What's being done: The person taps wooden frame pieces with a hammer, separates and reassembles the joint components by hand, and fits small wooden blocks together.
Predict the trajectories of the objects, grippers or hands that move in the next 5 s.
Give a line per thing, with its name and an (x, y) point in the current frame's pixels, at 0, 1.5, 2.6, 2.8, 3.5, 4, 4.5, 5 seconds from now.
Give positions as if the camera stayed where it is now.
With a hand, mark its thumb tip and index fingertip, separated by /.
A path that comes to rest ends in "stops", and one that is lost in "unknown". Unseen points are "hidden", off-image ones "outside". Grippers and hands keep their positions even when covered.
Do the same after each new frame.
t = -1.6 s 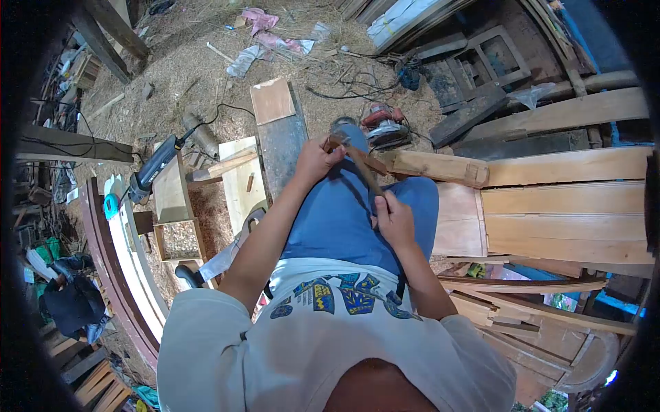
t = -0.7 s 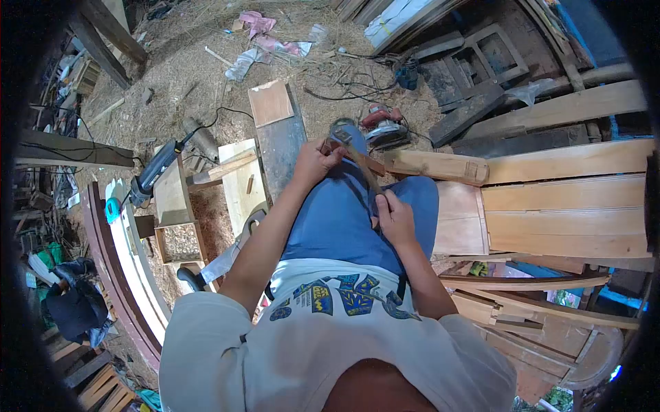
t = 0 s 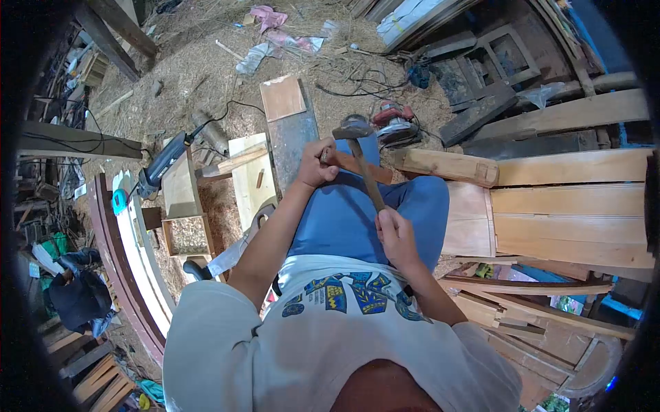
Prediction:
wooden-handled hammer: (368, 177) (363, 189) (377, 191) (365, 189) (377, 188) (364, 191) (369, 191) (379, 191)
L-shaped reddish wooden frame piece: (352, 165) (357, 171) (354, 170) (360, 171) (354, 169) (360, 170) (364, 172) (355, 168)
right hand: (380, 211)/(377, 228) (385, 223)/(386, 223) stops

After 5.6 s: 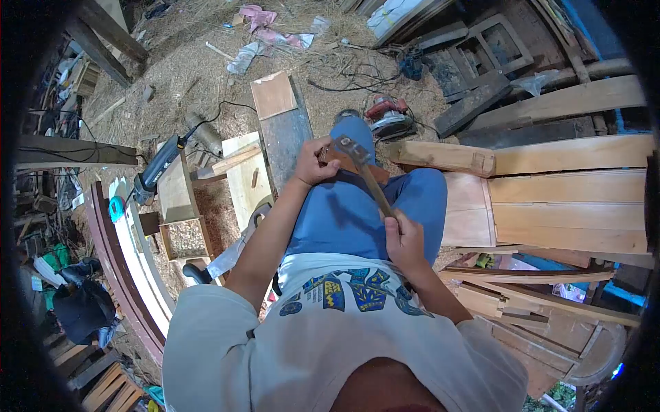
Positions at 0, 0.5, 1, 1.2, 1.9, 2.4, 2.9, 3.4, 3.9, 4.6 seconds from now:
wooden-handled hammer: (373, 186) (363, 181) (362, 183) (374, 186) (374, 178) (398, 166) (395, 160) (379, 163) (367, 166) (370, 152)
L-shaped reddish wooden frame piece: (348, 163) (358, 165) (359, 167) (348, 163) (353, 141) (355, 132) (361, 162) (359, 163) (343, 162) (335, 133)
left hand: (341, 162)/(328, 153) (342, 161)/(329, 151) (344, 162)/(329, 152) (342, 163)/(327, 153) (352, 148)/(329, 146) (351, 131)/(331, 126) (338, 132)/(335, 142) (333, 130)/(328, 140) (314, 126)/(312, 140) (309, 102)/(301, 119)
right hand: (382, 218)/(386, 218) (381, 214)/(386, 218) (380, 214)/(385, 218) (384, 217)/(387, 221) (388, 211)/(389, 217) (407, 201)/(405, 213) (412, 195)/(413, 203) (400, 198)/(404, 205) (392, 200)/(396, 205) (389, 186)/(389, 197)

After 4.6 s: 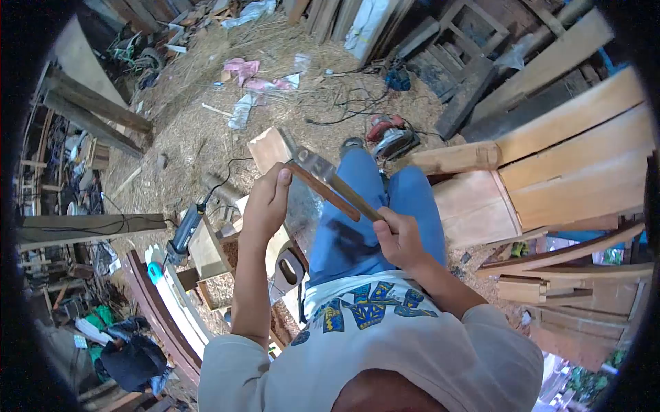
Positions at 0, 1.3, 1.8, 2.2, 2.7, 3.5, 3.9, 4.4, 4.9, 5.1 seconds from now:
wooden-handled hammer: (351, 195) (330, 193) (337, 200) (332, 190) (340, 192) (344, 195) (339, 209) (347, 216) (353, 210) (355, 206)
L-shaped reddish wooden frame piece: (317, 185) (299, 199) (282, 199) (275, 180) (272, 150) (283, 168) (288, 161) (286, 175) (297, 175) (285, 187)
left hand: (286, 168)/(286, 180) (266, 184)/(262, 191) (252, 189)/(249, 194) (263, 191)/(253, 184) (281, 166)/(278, 166) (312, 182)/(306, 178) (309, 176)/(312, 185) (325, 185)/(322, 185) (325, 185)/(327, 183) (319, 181)/(320, 185)
right hand: (372, 222)/(379, 229) (357, 226)/(366, 234) (355, 239)/(355, 244) (359, 223)/(360, 240) (365, 219)/(363, 245) (365, 229)/(367, 244) (355, 242)/(358, 247) (370, 241)/(378, 259) (378, 236)/(387, 257) (378, 234)/(387, 255)

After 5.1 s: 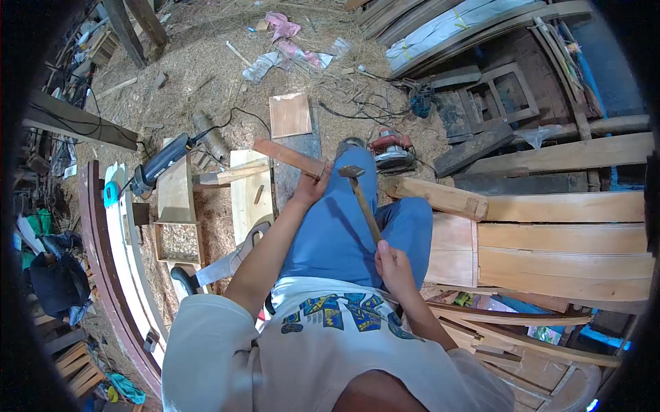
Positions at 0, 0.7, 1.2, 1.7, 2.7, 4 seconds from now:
wooden-handled hammer: (365, 207) (369, 204) (357, 208) (374, 208) (360, 211) (358, 160)
L-shaped reddish wooden frame piece: (294, 159) (303, 154) (302, 152) (304, 153) (305, 152) (305, 116)
left hand: (332, 166)/(330, 171) (328, 175)/(333, 169) (332, 172)/(333, 168) (333, 170)/(335, 168) (335, 171)/(333, 171) (286, 128)/(289, 121)
right hand: (380, 243)/(377, 265) (380, 243)/(380, 266) (375, 241)/(375, 262) (380, 249)/(377, 263) (374, 244)/(373, 250) (371, 191)/(368, 213)

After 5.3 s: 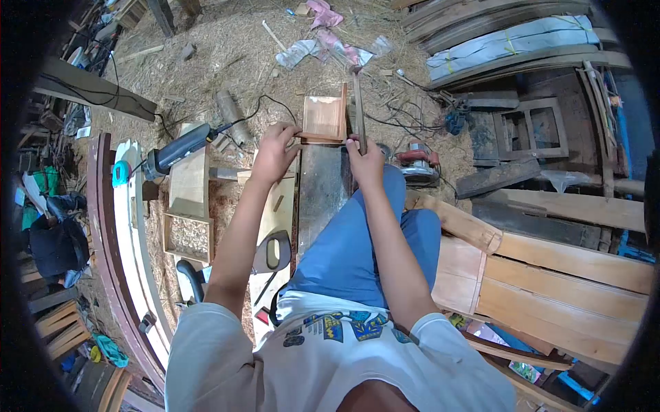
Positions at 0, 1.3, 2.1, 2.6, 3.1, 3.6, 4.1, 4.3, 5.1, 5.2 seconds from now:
wooden-handled hammer: (359, 111) (355, 114) (355, 115) (356, 116) (369, 114) (376, 117) (385, 122) (400, 129) (431, 218) (425, 221)
L-shaped reddish wooden frame piece: (338, 129) (342, 131) (343, 132) (345, 133) (344, 134) (351, 133) (350, 137) (350, 137) (361, 121) (367, 130)
left hand: (298, 146)/(299, 130) (305, 144)/(307, 136) (304, 145)/(308, 136) (305, 144)/(307, 135) (307, 145)/(308, 134) (340, 138)/(340, 120) (290, 123)/(287, 115) (328, 143)/(329, 122) (357, 147)/(349, 138) (365, 154)/(357, 146)
right hand: (349, 141)/(353, 139) (349, 147)/(352, 141) (348, 148)/(351, 144) (349, 148)/(352, 143) (355, 145)/(354, 142) (359, 145)/(356, 144) (370, 147)/(365, 151) (381, 152)/(371, 152) (417, 265)/(397, 269) (414, 267)/(394, 278)

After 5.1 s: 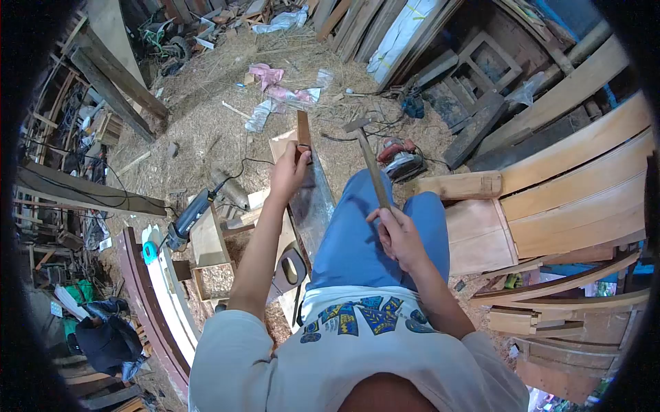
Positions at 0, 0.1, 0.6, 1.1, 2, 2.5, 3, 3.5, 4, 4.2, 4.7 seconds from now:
wooden-handled hammer: (372, 168) (369, 173) (353, 193) (367, 213) (374, 214) (382, 209) (368, 219) (380, 208) (374, 213) (373, 214) (370, 217)
L-shaped reddish wooden frame piece: (303, 135) (307, 137) (327, 168) (341, 175) (347, 179) (348, 183) (352, 177) (348, 186) (349, 187) (351, 187) (357, 179)
left hand: (308, 153)/(301, 151) (312, 154)/(306, 152) (330, 186)/(326, 183) (342, 199)/(337, 196) (346, 203)/(340, 197) (348, 205)/(342, 199) stops
right hand: (382, 210)/(371, 222) (382, 214)/(373, 232) (372, 223)/(374, 245) (388, 242)/(393, 263) (393, 244)/(394, 263) (395, 245)/(396, 263) (391, 250)/(396, 267) (395, 244)/(399, 265) (395, 232)/(399, 260) (399, 230)/(403, 259) (393, 242)/(401, 254)

